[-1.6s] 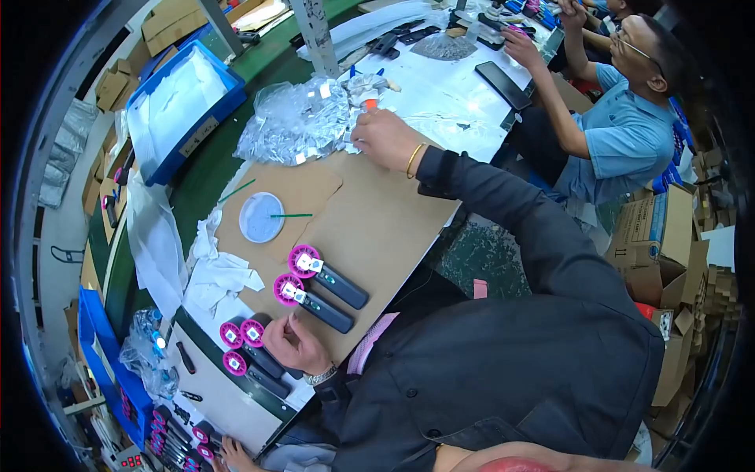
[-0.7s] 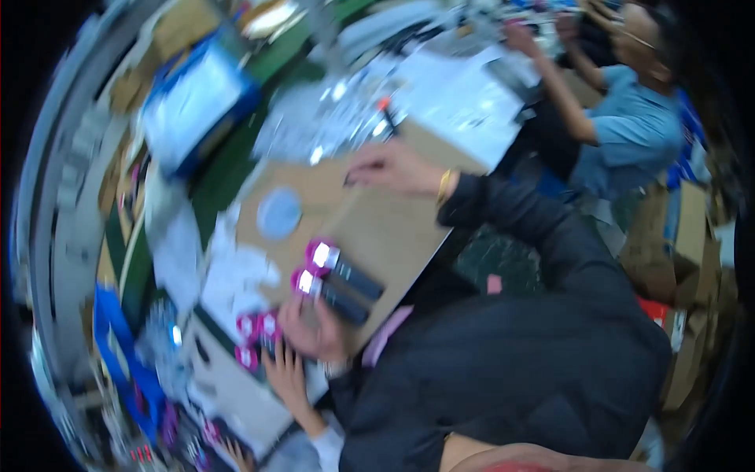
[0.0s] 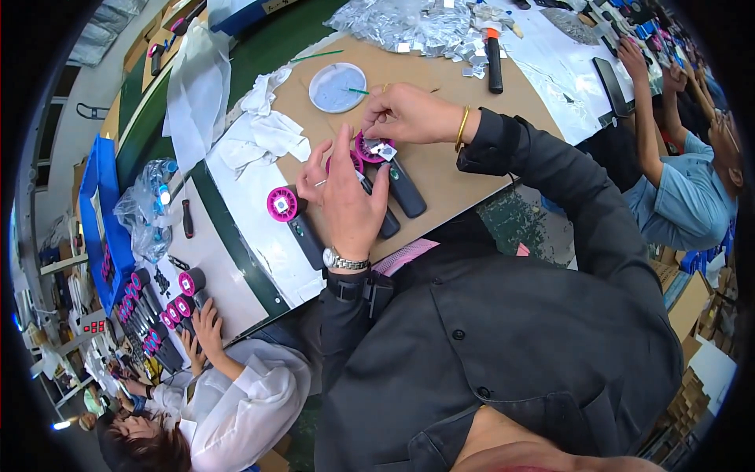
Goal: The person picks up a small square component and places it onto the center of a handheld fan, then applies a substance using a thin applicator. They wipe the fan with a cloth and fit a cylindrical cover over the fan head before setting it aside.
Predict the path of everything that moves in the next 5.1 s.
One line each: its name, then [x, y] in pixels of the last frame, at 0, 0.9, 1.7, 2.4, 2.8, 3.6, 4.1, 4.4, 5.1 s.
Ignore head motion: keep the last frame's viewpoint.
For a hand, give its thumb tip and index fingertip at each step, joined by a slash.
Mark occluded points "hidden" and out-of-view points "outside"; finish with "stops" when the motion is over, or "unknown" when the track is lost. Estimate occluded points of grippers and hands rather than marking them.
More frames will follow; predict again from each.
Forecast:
small square metal plate: hidden hidden hidden [478, 70] [465, 70] [346, 162] stops
left hand: [386, 169]/[346, 125] [383, 158]/[351, 109] [387, 156]/[364, 112] [347, 178]/[328, 150] [338, 190]/[316, 169] [360, 188]/[320, 151] [359, 185]/[322, 149] [357, 183]/[327, 149] [360, 186]/[334, 151]
right hand: [368, 136]/[370, 131] [377, 138]/[375, 117] [388, 136]/[384, 115] [479, 58]/[480, 52] [463, 70]/[465, 63] [342, 156]/[342, 147] [348, 161]/[352, 151] [346, 163]/[354, 146] [377, 150]/[385, 136]

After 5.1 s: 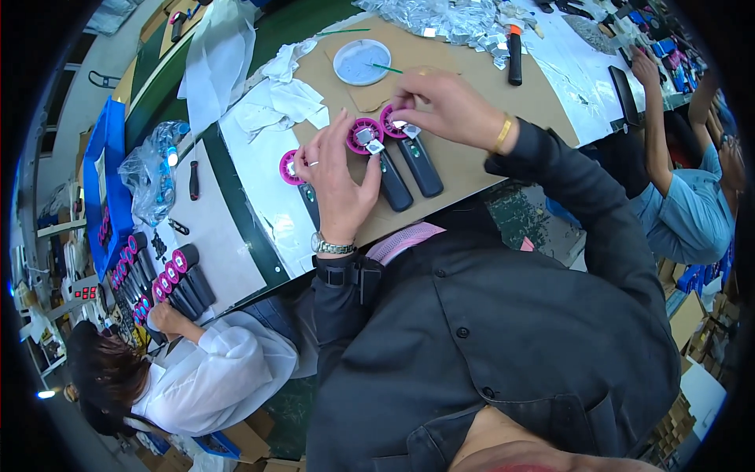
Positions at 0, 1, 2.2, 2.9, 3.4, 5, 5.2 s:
black handheld fan with pink head: [382, 164] [392, 183] [392, 183] [392, 183] [380, 164] [384, 171] [396, 182]
left hand: [375, 159]/[353, 119] [400, 138]/[383, 94] [402, 140]/[385, 101] [401, 142]/[385, 103] [369, 164]/[352, 118] [378, 179]/[353, 133] [387, 189]/[369, 150]
right hand: [396, 123]/[405, 110] [410, 126]/[398, 115] [407, 123]/[401, 111] [406, 131]/[399, 117] [386, 150]/[378, 135] [379, 169]/[374, 107] [381, 182]/[377, 118]

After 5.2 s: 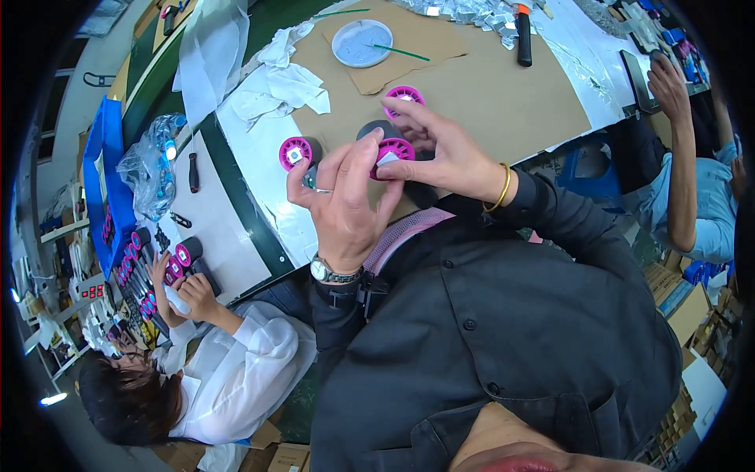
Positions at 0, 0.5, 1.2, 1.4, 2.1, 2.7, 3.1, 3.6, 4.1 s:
black handheld fan with pink head: [415, 127] [415, 127] [415, 127] [415, 127] [415, 127] [438, 145] [461, 169] [427, 154] [413, 142]
black handheld fan with pink head: [402, 171] [415, 178] [412, 195] [414, 192] [375, 176] stops
left hand: [393, 176]/[372, 138] [410, 179]/[388, 143] [433, 200]/[382, 132] [413, 178]/[358, 115] [411, 129]/[383, 68] [439, 154]/[386, 86] [456, 187]/[419, 121] [389, 141]/[359, 111] [372, 141]/[351, 115]
right hand: [386, 170]/[381, 102] [396, 174]/[379, 126] [407, 199]/[392, 139] [392, 166]/[383, 135] [439, 111]/[431, 106] [421, 150]/[418, 94] [449, 186]/[454, 120] [406, 134]/[412, 101] [411, 127]/[411, 88]

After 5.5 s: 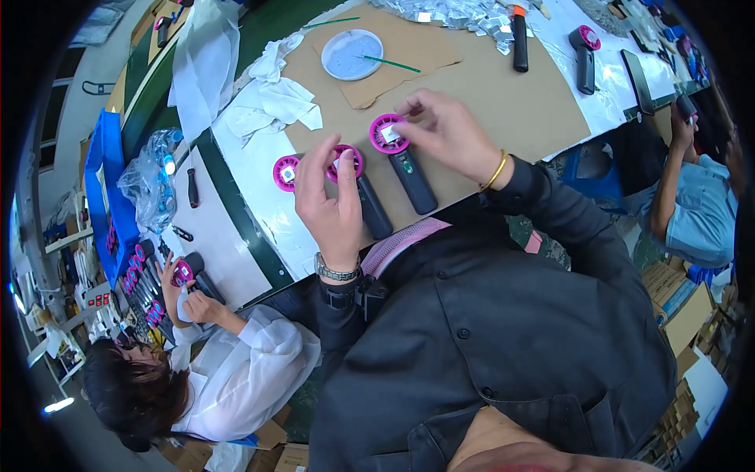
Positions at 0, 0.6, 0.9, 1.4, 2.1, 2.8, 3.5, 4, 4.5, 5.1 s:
thin green applicator stick: [392, 64] [392, 62] [385, 50] [371, 49] [372, 43] [398, 37] [424, 128] [421, 140] [422, 135] [426, 120]
left hand: [352, 157]/[331, 140] [384, 158]/[362, 130] [401, 151]/[380, 110] [399, 153]/[378, 110] [396, 152]/[371, 109] [394, 155]/[366, 115] [392, 153]/[362, 113] stops
right hand: [396, 128]/[400, 110] [405, 76]/[408, 63] [398, 50]/[403, 45] [382, 45]/[389, 43] [393, 42]/[395, 45] [437, 36]/[429, 43] [459, 133]/[454, 123] [474, 159]/[449, 147] [465, 148]/[455, 138] [462, 125]/[457, 120]

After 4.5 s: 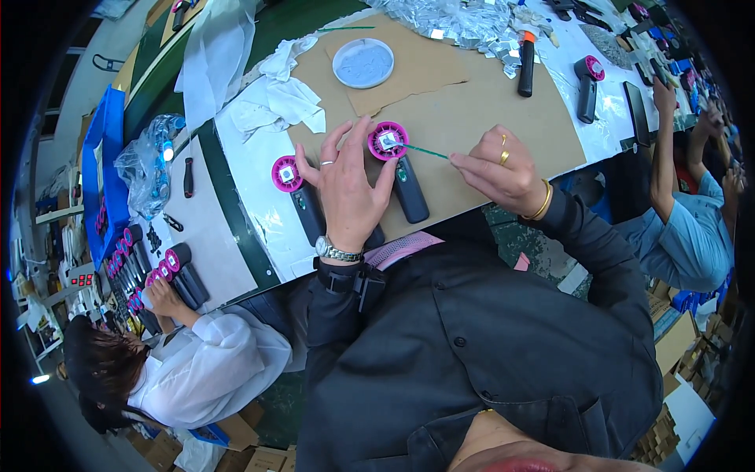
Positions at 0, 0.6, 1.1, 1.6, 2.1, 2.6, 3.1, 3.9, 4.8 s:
thin green applicator stick: [425, 150] [429, 135] [418, 90] [388, 65] [377, 67] [390, 50] [398, 37] [380, 148] [380, 170]
left hand: [394, 161]/[367, 118] [392, 162]/[368, 118] [382, 167]/[352, 124] [355, 189]/[322, 151] [353, 191]/[324, 152] [356, 181]/[327, 143] unknown
right hand: [464, 166]/[456, 156] [463, 144]/[458, 139] [458, 97]/[451, 100] [406, 60]/[410, 62] [392, 60]/[395, 65] [419, 50]/[423, 58] [435, 37]/[437, 45] [412, 148]/[409, 137] [433, 190]/[405, 178]

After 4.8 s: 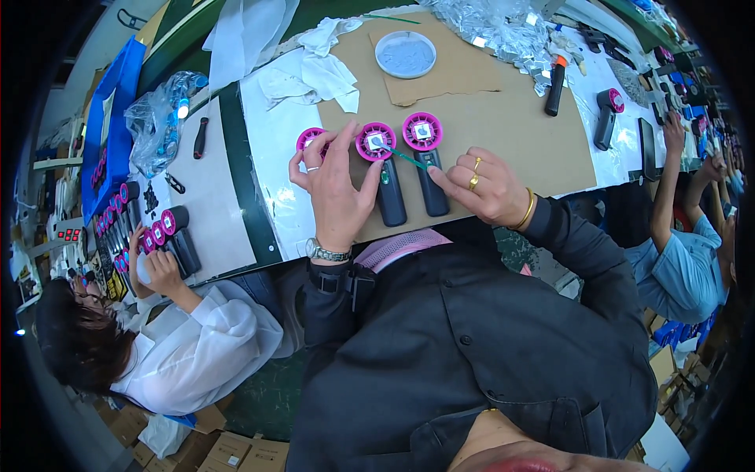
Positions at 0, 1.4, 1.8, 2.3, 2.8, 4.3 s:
black handheld fan with pink head: [428, 163] [428, 163] [428, 163] [428, 163] [375, 169] [297, 180]
black handheld fan with pink head: hidden [384, 174] [383, 174] [383, 174] [340, 175] [273, 190]
black handheld fan with pink head: [319, 170] [319, 170] [319, 170] [319, 170] [309, 179] [252, 204]
thin green applicator stick: [408, 159] [415, 135] [430, 60] [442, 73] stops
right hand: [456, 188]/[434, 170] [452, 139]/[442, 139] [455, 63]/[453, 62] [451, 173]/[453, 155] [378, 194]/[377, 155] [596, 113]/[620, 114]

